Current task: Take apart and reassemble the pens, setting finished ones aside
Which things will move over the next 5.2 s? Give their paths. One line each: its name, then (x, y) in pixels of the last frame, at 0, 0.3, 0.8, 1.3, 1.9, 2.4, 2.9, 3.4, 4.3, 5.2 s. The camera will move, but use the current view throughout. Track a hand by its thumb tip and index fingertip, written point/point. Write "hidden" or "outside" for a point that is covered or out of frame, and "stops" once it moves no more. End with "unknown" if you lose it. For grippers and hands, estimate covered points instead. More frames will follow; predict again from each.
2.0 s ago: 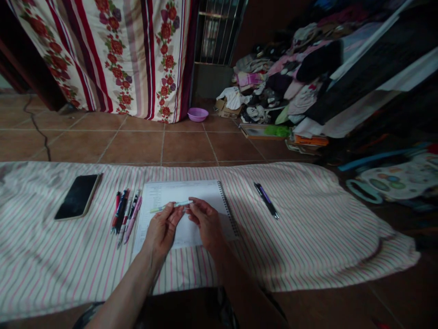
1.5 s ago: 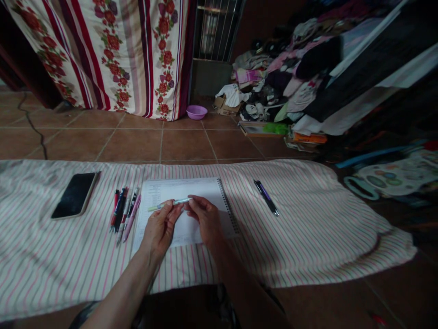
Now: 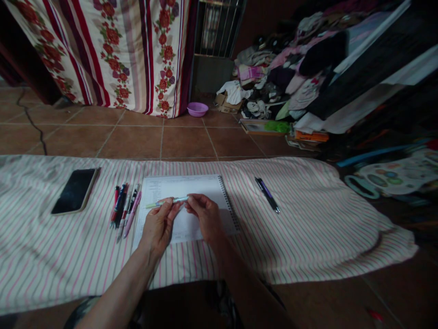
right hand: (188, 197)/(188, 196) (189, 198)/(188, 195) (188, 199)/(188, 195) (188, 199)/(187, 194) (188, 199)/(187, 196) (189, 197)/(189, 204) (190, 197)/(187, 194) (188, 199)/(187, 196) (188, 200)/(187, 196) (190, 198)/(190, 205)

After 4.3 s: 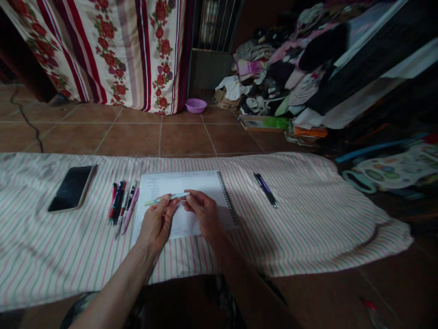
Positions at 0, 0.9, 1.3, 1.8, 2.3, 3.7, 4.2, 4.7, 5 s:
right hand: (187, 195)/(185, 191) (188, 193)/(189, 201) (187, 195)/(186, 190) (188, 195)/(186, 191) (190, 192)/(192, 203) (189, 193)/(188, 195) (186, 197)/(184, 194) (186, 196)/(184, 192) (187, 195)/(185, 196)

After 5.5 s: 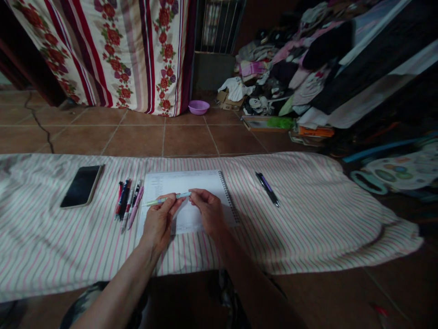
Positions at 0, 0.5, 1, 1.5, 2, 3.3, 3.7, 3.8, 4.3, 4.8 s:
light blue and green pen: (168, 198) (173, 199) (173, 199) (173, 199) (172, 200) (180, 198) (179, 204) stops
left hand: (174, 197)/(173, 196) (175, 199)/(174, 194) (177, 201)/(175, 194) (177, 200)/(176, 194) (175, 200)/(176, 196) (186, 207)/(189, 199) (182, 205)/(184, 199) stops

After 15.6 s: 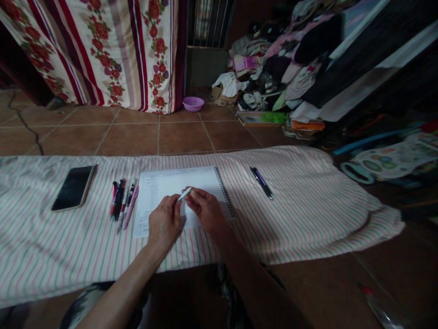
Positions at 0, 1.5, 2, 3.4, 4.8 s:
left hand: (179, 202)/(182, 199) (184, 197)/(188, 198) (186, 196)/(189, 208) (181, 203)/(182, 200) (183, 203)/(185, 202)
right hand: (190, 191)/(188, 189) (189, 191)/(186, 191) (189, 192)/(186, 191) (184, 196)/(184, 197) (186, 197)/(185, 198)

